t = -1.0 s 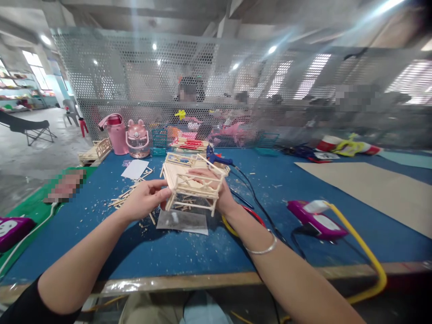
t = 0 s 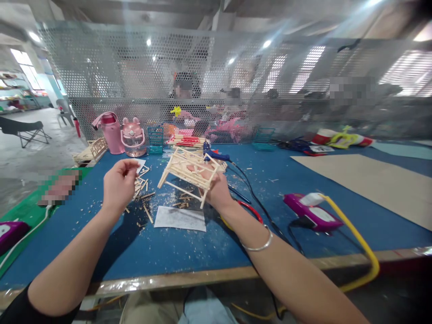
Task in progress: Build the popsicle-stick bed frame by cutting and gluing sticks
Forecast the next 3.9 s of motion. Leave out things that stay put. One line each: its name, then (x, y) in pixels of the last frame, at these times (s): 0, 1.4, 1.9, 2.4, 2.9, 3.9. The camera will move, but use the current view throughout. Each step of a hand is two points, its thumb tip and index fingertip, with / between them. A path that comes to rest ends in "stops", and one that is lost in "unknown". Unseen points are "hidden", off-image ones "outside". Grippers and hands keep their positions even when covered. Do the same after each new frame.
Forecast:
wooden stick bed frame: (190, 174) (175, 177) (171, 176) (171, 175) (173, 177) (167, 172)
left hand: (137, 166)/(138, 163) (177, 184)/(178, 180) (168, 180)/(169, 176) (164, 178)/(167, 174) (166, 181)/(170, 178) (157, 176)/(161, 173)
right hand: (190, 178)/(185, 171) (182, 186)/(171, 174) (187, 192)/(170, 180) (187, 181)/(178, 182) (188, 182)/(183, 184) (188, 179)/(187, 187)

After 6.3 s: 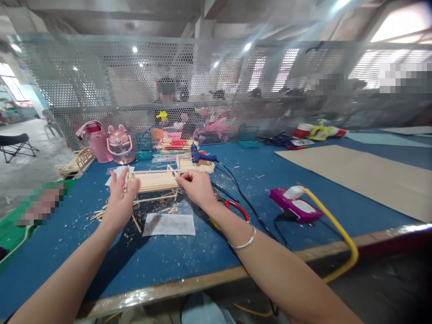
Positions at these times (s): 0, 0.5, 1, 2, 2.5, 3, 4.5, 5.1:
wooden stick bed frame: (154, 184) (154, 192) (155, 185) (158, 172) (168, 178) (163, 179) stops
blue-handled cutting pliers: (224, 192) (224, 192) (224, 192) (224, 192) (224, 192) (202, 184) (213, 141) (204, 154)
left hand: (136, 182)/(130, 170) (138, 185)/(141, 178) (142, 182)/(147, 176) (140, 165)/(145, 163) (154, 176)/(158, 172) (126, 163)/(121, 151) (189, 165)/(190, 165) (133, 182)/(131, 176)
right hand: (178, 178)/(179, 184) (188, 168)/(188, 171) (178, 177)/(171, 174) (172, 205)/(160, 204) (196, 186)/(195, 189) (217, 186)/(217, 186) (214, 155)/(212, 155) (190, 172)/(195, 173)

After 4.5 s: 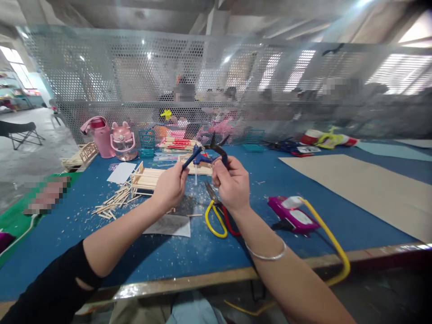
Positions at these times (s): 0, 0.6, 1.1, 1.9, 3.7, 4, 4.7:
blue-handled cutting pliers: (211, 153) (204, 164) (188, 167) (182, 168) hidden hidden (197, 205)
left hand: (189, 170)/(189, 168) (133, 182)/(132, 175) (134, 195)/(136, 198) (137, 182)/(138, 186) (196, 230)/(200, 231) (196, 225)/(196, 227) (127, 203)/(128, 200)
right hand: (214, 162)/(211, 162) (189, 177)/(194, 177) (181, 181)/(184, 167) (182, 177)/(179, 170) unknown

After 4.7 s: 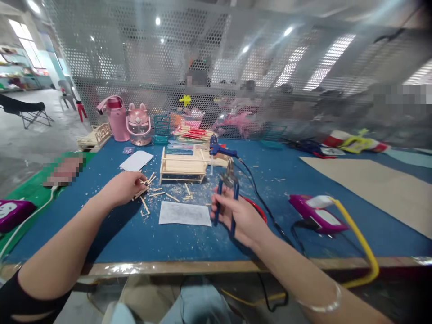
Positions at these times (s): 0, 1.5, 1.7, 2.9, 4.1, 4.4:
blue-handled cutting pliers: (227, 193) (208, 160) (208, 158) (216, 154) stops
left hand: (145, 185)/(146, 183) (136, 179)/(130, 179) (132, 181)/(131, 180) (152, 177)/(146, 179) (157, 181)/(155, 182) (159, 180)/(154, 182)
right hand: (215, 191)/(216, 186) (203, 168)/(203, 158) (203, 167)/(202, 160) (201, 169)/(210, 165) (205, 171)/(212, 167) (205, 170)/(210, 167)

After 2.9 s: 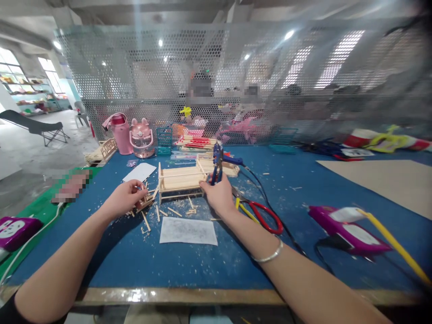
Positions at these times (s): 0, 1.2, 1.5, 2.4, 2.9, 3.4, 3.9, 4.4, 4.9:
blue-handled cutting pliers: (217, 165) (221, 165) (219, 165) (227, 166) (189, 188) (188, 191) (188, 193) (191, 193) (188, 196)
short wooden stick: hidden hidden hidden (153, 171) (169, 182) (173, 188) (173, 189) (176, 189) (165, 180)
left hand: (151, 191)/(146, 193) (158, 194)/(156, 195) (160, 193)/(155, 196) (156, 170)/(158, 170) (172, 186)/(175, 184) (176, 192)/(178, 194) (176, 193)/(179, 197) (179, 199)/(180, 199) (170, 189)/(168, 180)
right hand: (202, 180)/(211, 177) (207, 183)/(214, 178) (206, 182)/(212, 179) (216, 179)/(216, 171) (207, 207)/(190, 184) (208, 209)/(189, 181) (203, 210)/(186, 189) (202, 208)/(181, 190) (201, 207)/(186, 189)

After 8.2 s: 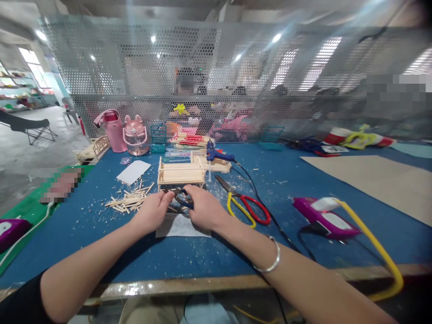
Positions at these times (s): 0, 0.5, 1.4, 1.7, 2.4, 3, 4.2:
blue-handled cutting pliers: (181, 197) (179, 196) (184, 190) (197, 178) (187, 188) (182, 191) (179, 199)
left hand: (173, 191)/(167, 208) (171, 190)/(166, 207) (165, 180)/(163, 186) (172, 186)/(166, 188) (176, 188)/(175, 190) (174, 191)/(177, 194) (172, 193)/(166, 212)
right hand: (189, 206)/(182, 197) (190, 203)/(185, 190) (203, 203)/(183, 184) (189, 190)/(188, 189) (194, 201)/(181, 184) (196, 205)/(180, 182) (192, 206)/(181, 196)

